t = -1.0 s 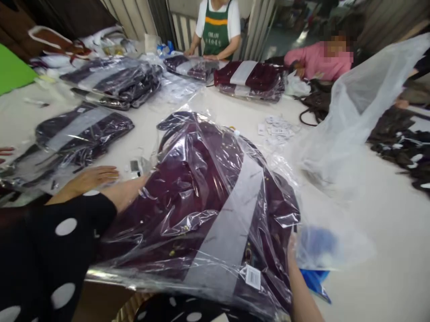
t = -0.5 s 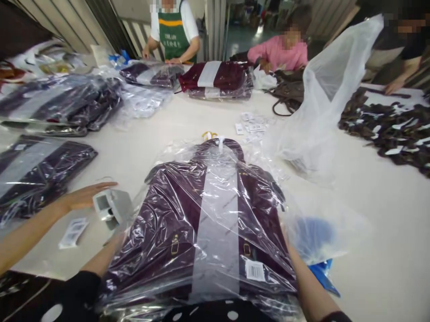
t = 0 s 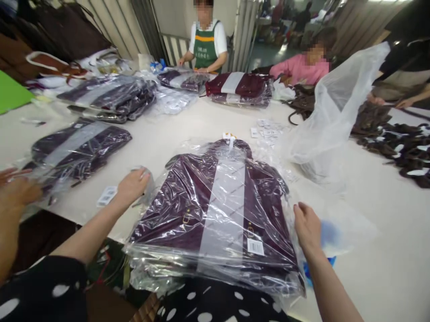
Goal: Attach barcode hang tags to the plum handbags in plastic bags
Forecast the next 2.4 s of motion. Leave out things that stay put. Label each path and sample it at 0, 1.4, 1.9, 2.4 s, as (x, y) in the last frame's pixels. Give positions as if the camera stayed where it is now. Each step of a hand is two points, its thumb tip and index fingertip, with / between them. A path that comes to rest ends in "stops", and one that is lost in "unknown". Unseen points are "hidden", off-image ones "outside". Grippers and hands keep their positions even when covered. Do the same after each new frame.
stack of plum handbags in plastic bags: (216, 215) outside outside outside
round stool with woven seat: (148, 311) (148, 311) outside outside

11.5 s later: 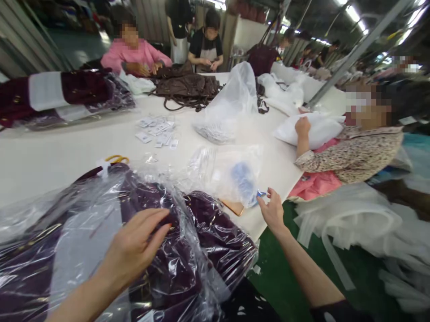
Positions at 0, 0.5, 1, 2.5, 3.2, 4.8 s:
stack of plum handbags in plastic bags: (101, 246) (113, 228) (113, 228) (106, 302) (128, 280) (109, 251)
small clear plastic bag: (228, 172) (228, 166) hidden (225, 160) stops
gold smartphone: (233, 207) (233, 207) (233, 207) (226, 200) (232, 196) (232, 196)
left hand: (164, 231)/(169, 215) (241, 185)/(228, 175) unknown
right hand: (260, 195)/(268, 188) (233, 166)/(229, 159) (243, 169)/(241, 164) (228, 206)/(223, 197) (159, 256)/(150, 237) (110, 182)/(119, 188)

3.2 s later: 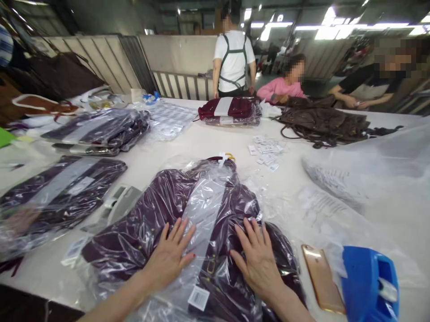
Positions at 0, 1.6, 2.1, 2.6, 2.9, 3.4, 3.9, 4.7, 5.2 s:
stack of plum handbags in plastic bags: (198, 237) (201, 208) (200, 210) (200, 211) (201, 236) stops
white barcode hang tag: hidden hidden (263, 157) (248, 151) (212, 173) (182, 210) (170, 196) (199, 215) (189, 202)
left hand: (192, 249)/(196, 224) (204, 182)/(207, 179) unknown
right hand: (238, 250)/(239, 228) (236, 171)/(236, 177) (256, 159)/(265, 160) (248, 162)/(249, 159) (217, 187)/(217, 181) (187, 230)/(188, 221) (162, 178)/(169, 174) (188, 191)/(186, 193) (184, 170)/(182, 175)

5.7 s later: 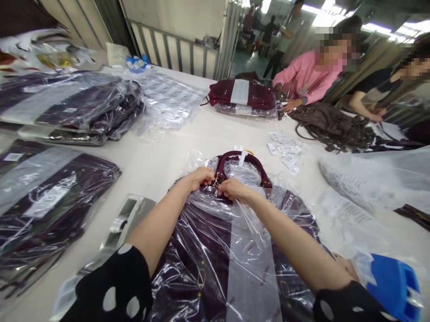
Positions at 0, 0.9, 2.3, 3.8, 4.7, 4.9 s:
stack of plum handbags in plastic bags: (239, 250) (242, 250) (244, 247) (235, 213) (237, 254) (237, 254)
white barcode hang tag: (252, 224) (246, 214) (244, 209) (223, 194) (222, 190) (222, 189)
left hand: (214, 180)/(215, 177) (214, 180)/(217, 177) (214, 175)/(211, 175) (213, 171)/(208, 169) (208, 190)/(203, 186) (209, 186)/(202, 185)
right hand: (219, 189)/(220, 193) (222, 187)/(223, 190) (215, 182)/(215, 185) (213, 185)/(224, 180) (216, 192)/(220, 189) (218, 191)/(220, 189)

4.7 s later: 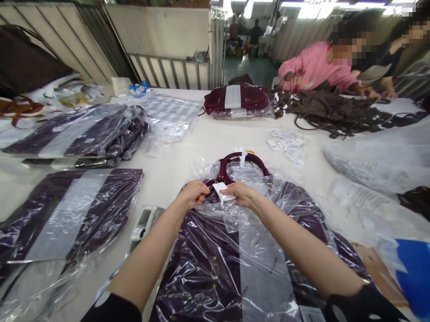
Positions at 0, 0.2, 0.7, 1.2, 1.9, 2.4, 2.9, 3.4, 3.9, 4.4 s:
white barcode hang tag: (224, 191) (223, 189) (222, 190) (220, 190) (244, 193) (255, 222) (261, 217) (265, 235) (277, 249) (337, 289)
left hand: (211, 192)/(206, 189) (211, 188)/(205, 188) (222, 189)/(214, 190) (220, 189)/(214, 190) (238, 189)/(234, 193) (257, 218)/(246, 220) (265, 223)/(255, 225) (270, 239)/(262, 238) (287, 276)/(281, 265) (350, 312)/(331, 293)
right hand: (219, 193)/(222, 190) (221, 191)/(222, 190) (220, 191)/(219, 190) (224, 200)/(224, 196) (248, 207)/(249, 200) (262, 231)/(264, 220) (272, 234)/(274, 220) (275, 252)/(285, 233) (290, 260)/(296, 234) (347, 261)/(338, 253)

